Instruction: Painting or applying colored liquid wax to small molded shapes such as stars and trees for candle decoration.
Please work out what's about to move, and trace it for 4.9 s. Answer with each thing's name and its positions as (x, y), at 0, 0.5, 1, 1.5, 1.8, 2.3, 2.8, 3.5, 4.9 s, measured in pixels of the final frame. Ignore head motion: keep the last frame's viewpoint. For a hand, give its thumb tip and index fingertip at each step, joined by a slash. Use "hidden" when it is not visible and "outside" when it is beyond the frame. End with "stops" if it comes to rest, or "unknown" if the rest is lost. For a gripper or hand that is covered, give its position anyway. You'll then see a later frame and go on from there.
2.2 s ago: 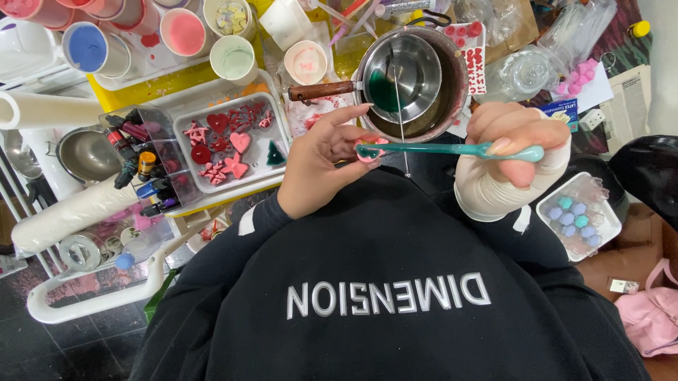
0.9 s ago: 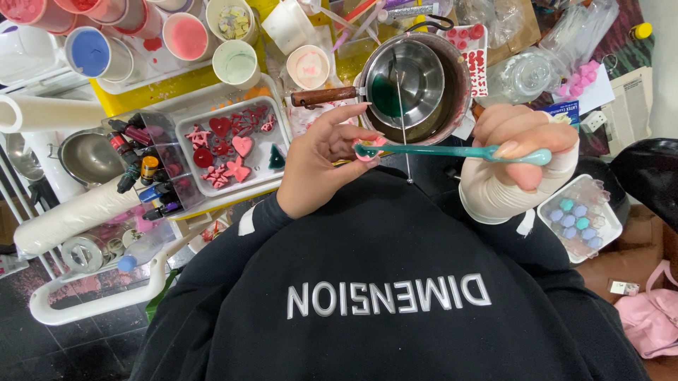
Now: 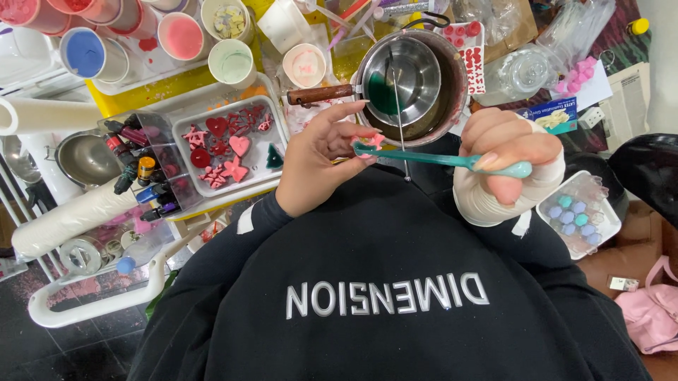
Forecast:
teal plastic pipette: (447, 161) (448, 159) (448, 163) (458, 165) (463, 163) (456, 164) (468, 159) (469, 157) (465, 151)
right hand: (500, 201)/(492, 159) (501, 195)/(493, 156) (502, 201)/(494, 160) (512, 200)/(503, 162) (517, 196)/(514, 160) (512, 200)/(502, 162) (531, 193)/(522, 159) (534, 191)/(527, 156) (528, 185)/(520, 148)

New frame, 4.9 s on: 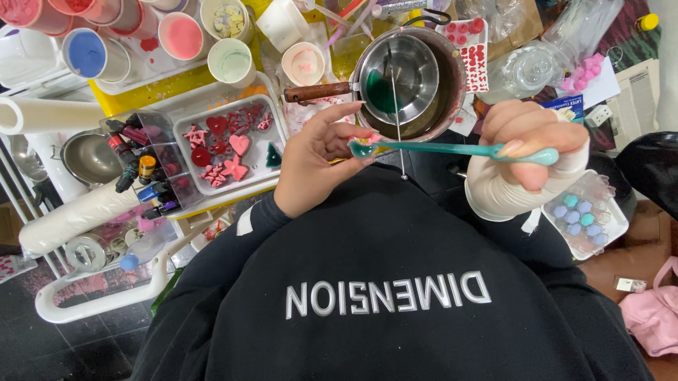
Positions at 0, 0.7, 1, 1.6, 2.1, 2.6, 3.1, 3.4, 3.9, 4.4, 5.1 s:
teal plastic pipette: (465, 149) (464, 150) (463, 150) (472, 143) (469, 147) (466, 149) (471, 146) (467, 151) (467, 151) (471, 152) (500, 91)
right hand: (529, 183)/(521, 146) (529, 180)/(523, 149) (527, 181)/(520, 146) (534, 179)/(528, 142) (532, 172)/(528, 145) (528, 177)/(521, 150) (532, 179)/(529, 144) (530, 182)/(522, 152) (532, 164)/(526, 148) (534, 185)/(532, 152) (556, 99)/(551, 89)

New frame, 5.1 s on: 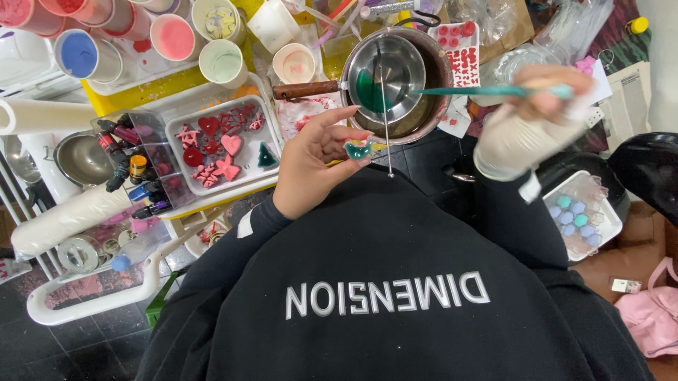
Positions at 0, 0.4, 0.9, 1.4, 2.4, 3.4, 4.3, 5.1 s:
teal plastic pipette: (493, 91) (444, 86) (451, 87) (444, 92) (427, 71) (419, 76) (410, 72) (410, 72)
small green-coated wax shape: (357, 150) (353, 150) (353, 150) (355, 151) (353, 153) (332, 153) (272, 180) (265, 180)
left hand: (362, 161)/(353, 107) (359, 162)/(348, 110) (357, 165)/(347, 112) (358, 164)/(349, 112) (358, 165)/(349, 115) (337, 167)/(323, 116) (281, 190)/(265, 136) (263, 186)/(237, 138)
right hand: (548, 98)/(543, 88) (476, 83)/(482, 76) (487, 87)/(488, 76) (470, 91)/(474, 81) (474, 47)/(457, 48) (461, 71)/(472, 66) (279, 197)/(261, 163) (280, 190)/(266, 171)

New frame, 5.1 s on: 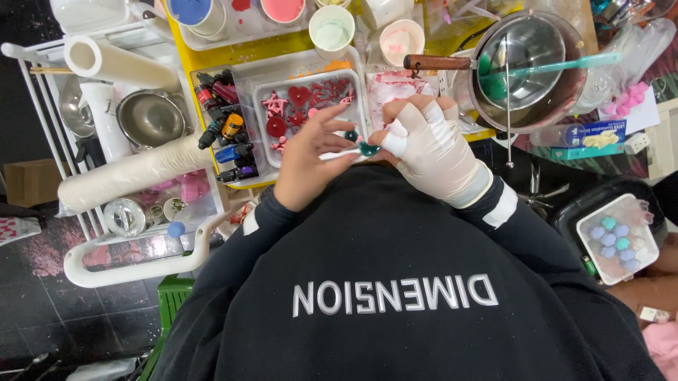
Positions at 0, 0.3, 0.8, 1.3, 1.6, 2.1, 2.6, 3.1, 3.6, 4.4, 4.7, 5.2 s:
small green-coated wax shape: (369, 149) (369, 141) (356, 135) (337, 129) (331, 127) (319, 140) (321, 140) (321, 139) (322, 138) (315, 136) stops
left hand: (354, 158)/(342, 105) (314, 147)/(309, 123) (322, 150)/(320, 139) (319, 147)/(317, 133) (318, 148)/(313, 134) (306, 146)/(299, 131) (305, 147)/(298, 130) (305, 148)/(299, 131) (303, 150)/(296, 133) (309, 154)/(289, 138) (307, 156)/(287, 134) (291, 162)/(276, 146)
right hand: (379, 162)/(376, 140) (380, 155)/(376, 136) (363, 148)/(364, 130) (345, 138)/(344, 123) (343, 138)/(338, 122) (336, 146)/(326, 135) (337, 147)/(331, 135) (337, 146)/(333, 133) (336, 145)/(331, 133) (337, 149)/(335, 124) (330, 155)/(322, 130) (308, 147)/(296, 126)

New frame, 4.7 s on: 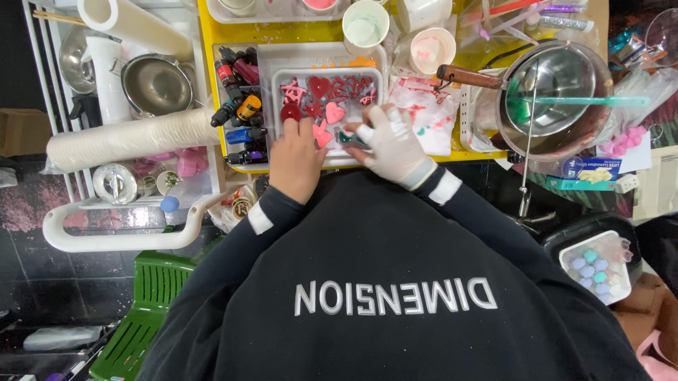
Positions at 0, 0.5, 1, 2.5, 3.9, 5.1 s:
teal plastic pipette: (579, 101) (579, 101) (579, 101) (579, 101) (557, 101) (562, 107)
pink angel wax shape: (321, 134) (316, 133) (314, 132) (454, 147) (468, 139) (476, 139)
left hand: (326, 151)/(311, 126) (317, 155)/(304, 137) (292, 143)/(282, 129) (408, 176)/(420, 128) (421, 165)/(428, 126) (424, 168)/(434, 128)
right hand: (351, 153)/(348, 128) (328, 142)/(320, 120) (330, 143)/(324, 119) (558, 137)/(579, 133) (576, 111)/(576, 101) (570, 119)/(568, 103)

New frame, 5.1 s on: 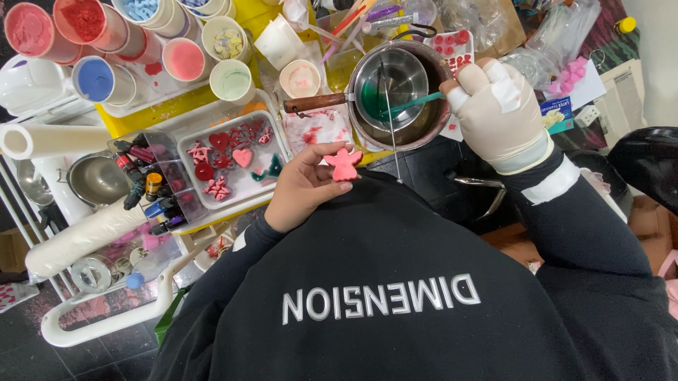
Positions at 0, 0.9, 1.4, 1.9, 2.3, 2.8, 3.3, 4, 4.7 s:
teal plastic pipette: (429, 98) (443, 95) (460, 89) (477, 96) (491, 94) (513, 98) (466, 140) (446, 139) (441, 141)
pink angel wax shape: (343, 164) (345, 163) (348, 161) (348, 158) (351, 158) (356, 156) stops
left hand: (345, 187)/(343, 146) (347, 185)/(346, 144) (351, 182)/(345, 148) (350, 177)/(344, 143) (353, 178)/(348, 143) stops
right hand: (456, 99)/(445, 86) (468, 89)/(469, 75) (497, 85)/(492, 70) (512, 96)/(507, 85) (531, 97)/(530, 80) (594, 116)/(570, 80) (548, 160)/(524, 127) (514, 156)/(498, 125) (507, 161)/(495, 128)

